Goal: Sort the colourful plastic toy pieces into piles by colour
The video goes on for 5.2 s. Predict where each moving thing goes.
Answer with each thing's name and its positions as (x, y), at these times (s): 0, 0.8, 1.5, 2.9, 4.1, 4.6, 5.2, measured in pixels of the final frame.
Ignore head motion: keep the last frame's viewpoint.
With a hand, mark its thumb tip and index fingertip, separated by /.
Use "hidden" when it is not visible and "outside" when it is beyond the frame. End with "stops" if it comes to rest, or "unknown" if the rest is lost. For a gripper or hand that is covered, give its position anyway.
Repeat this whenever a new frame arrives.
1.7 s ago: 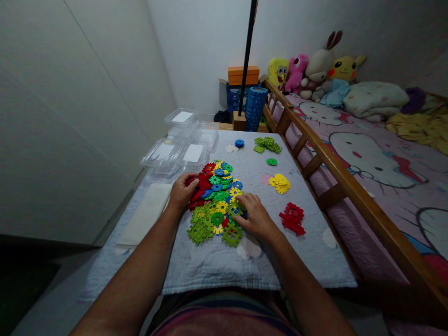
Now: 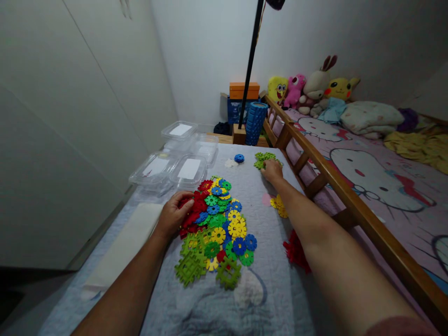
blue flower-shaped disc: (225, 185) (225, 185) (231, 176) (239, 164) stops
green flower-shaped disc: hidden hidden (226, 186) (226, 186) (273, 178) stops
right hand: (263, 169)/(263, 166) (233, 181)/(230, 178) (229, 180)/(230, 177) (234, 179)/(231, 178) (276, 178)/(277, 176) (277, 176)/(277, 176) (222, 197)/(223, 190)

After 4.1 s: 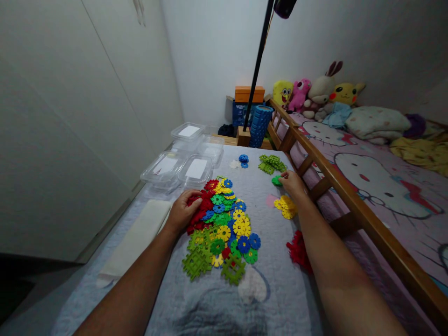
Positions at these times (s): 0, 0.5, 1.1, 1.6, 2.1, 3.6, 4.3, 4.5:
yellow flower-shaped disc: (227, 190) (227, 190) (227, 190) (228, 190) (230, 193) hidden (277, 205) (277, 205)
right hand: (280, 180)/(281, 178) (281, 178)/(281, 178) (227, 197)/(227, 190) (226, 197)/(226, 188) (228, 196)/(226, 195) (265, 195)/(262, 195) (236, 204)/(231, 200) (231, 195)/(226, 190)

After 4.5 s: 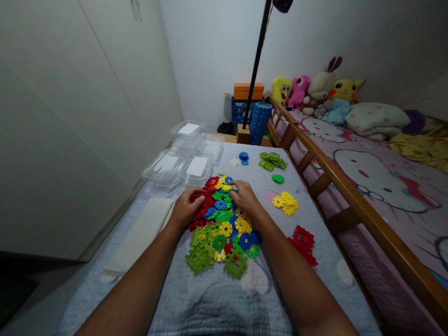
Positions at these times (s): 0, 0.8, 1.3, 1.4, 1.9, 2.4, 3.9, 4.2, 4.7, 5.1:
yellow flower-shaped disc: (230, 188) (261, 188) (285, 197) (285, 198) (285, 197) hidden hidden hidden hidden hidden
yellow flower-shaped disc: hidden hidden hidden hidden (226, 188) (229, 188) (285, 197) (285, 197) (285, 197) hidden
right hand: (232, 192)/(227, 188) (261, 187)/(259, 186) (288, 197)/(286, 196) (290, 198)/(288, 195) (244, 193)/(240, 191) (229, 193)/(226, 190) (292, 196)/(289, 197) (293, 196)/(290, 196) (241, 197)/(235, 189) (241, 195)/(238, 195)

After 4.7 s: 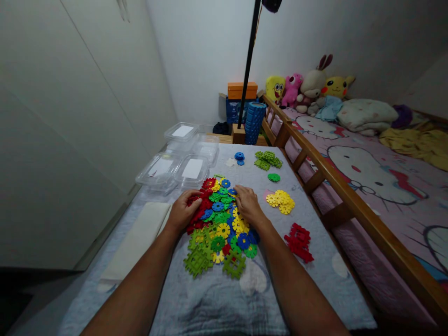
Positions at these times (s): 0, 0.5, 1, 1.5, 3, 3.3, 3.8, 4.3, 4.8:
blue flower-shaped disc: (232, 191) (236, 193) (246, 167) hidden (241, 162) stops
yellow flower-shaped disc: hidden hidden (234, 192) (234, 192) (232, 191) (246, 181) (280, 195) stops
right hand: (237, 197)/(231, 189) (238, 196)/(235, 195) (249, 170)/(249, 171) unknown

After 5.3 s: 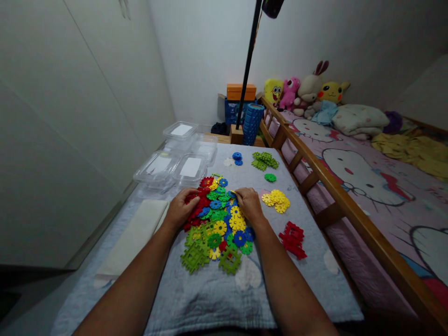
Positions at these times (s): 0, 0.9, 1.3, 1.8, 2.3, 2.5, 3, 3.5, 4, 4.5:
yellow flower-shaped disc: (234, 194) (279, 196) (279, 195) (278, 195) hidden hidden hidden hidden hidden hidden
blue flower-shaped disc: (238, 203) (238, 203) (238, 203) (238, 203) (235, 197) (237, 197) (242, 165) (237, 162) stops
right hand: (236, 194)/(233, 195) (286, 195)/(283, 194) (287, 195)/(284, 194) (244, 198)/(237, 194) (235, 200)/(230, 196) (237, 198)/(233, 197) (242, 169)/(244, 170) (238, 165)/(240, 163) (234, 177)/(232, 175) (225, 185)/(227, 180)

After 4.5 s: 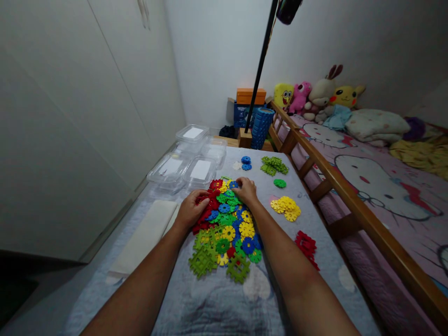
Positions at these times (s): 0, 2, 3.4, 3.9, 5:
blue flower-shaped disc: (234, 186) (247, 167) stops
yellow flower-shaped disc: hidden (230, 184) hidden (289, 204) (289, 204)
left hand: (209, 199)/(210, 196) (209, 199)/(209, 196) (208, 201)/(207, 197) (210, 203)/(208, 195) (224, 246)/(217, 206)
right hand: (234, 189)/(235, 184) (252, 168)/(251, 167) unknown

